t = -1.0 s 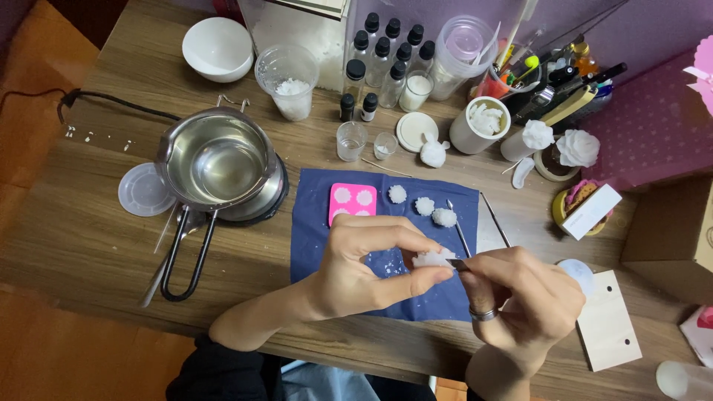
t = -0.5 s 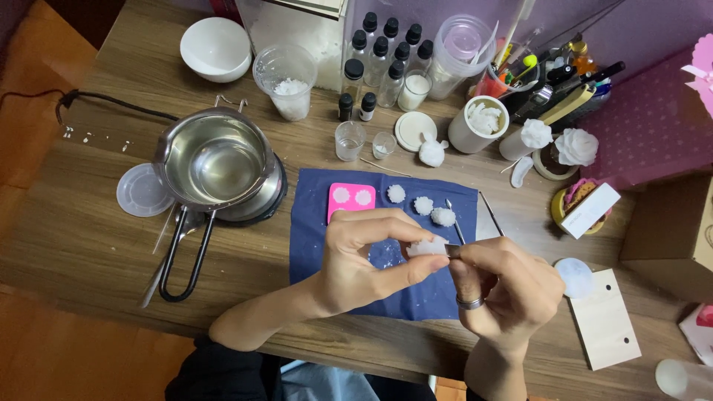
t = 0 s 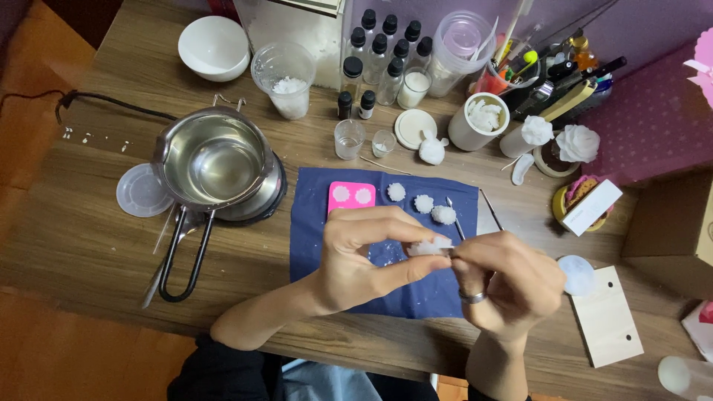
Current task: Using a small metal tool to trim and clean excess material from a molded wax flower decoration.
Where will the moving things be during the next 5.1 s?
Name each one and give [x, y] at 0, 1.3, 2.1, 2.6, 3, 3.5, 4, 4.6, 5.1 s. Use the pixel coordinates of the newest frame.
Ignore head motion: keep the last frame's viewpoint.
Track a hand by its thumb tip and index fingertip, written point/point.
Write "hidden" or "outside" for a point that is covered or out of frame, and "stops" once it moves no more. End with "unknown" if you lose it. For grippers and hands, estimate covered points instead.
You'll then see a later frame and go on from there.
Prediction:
white wax flower: [429, 247] [438, 251] [445, 277] [445, 291] [445, 297] [447, 298] [447, 294] [444, 279] [446, 278]
small flat metal blade: [452, 253] [480, 272] [482, 282] [480, 291] [475, 296] [474, 292] [471, 280] [490, 290] [475, 284]
left hand: [447, 262]/[441, 243] [438, 262]/[432, 232] [445, 279]/[441, 259] [444, 292]/[451, 272] [440, 302]/[454, 274] [442, 301]/[457, 276] [443, 301]/[452, 279] [441, 280]/[452, 258] [441, 274]/[461, 259]
right hand: [465, 253]/[456, 257] [489, 279]/[496, 278] [470, 287]/[488, 294] [474, 297]/[485, 300] [471, 309]/[480, 309] [474, 310]/[480, 308] [474, 301]/[479, 293] [497, 284]/[491, 278] [481, 276]/[475, 271]

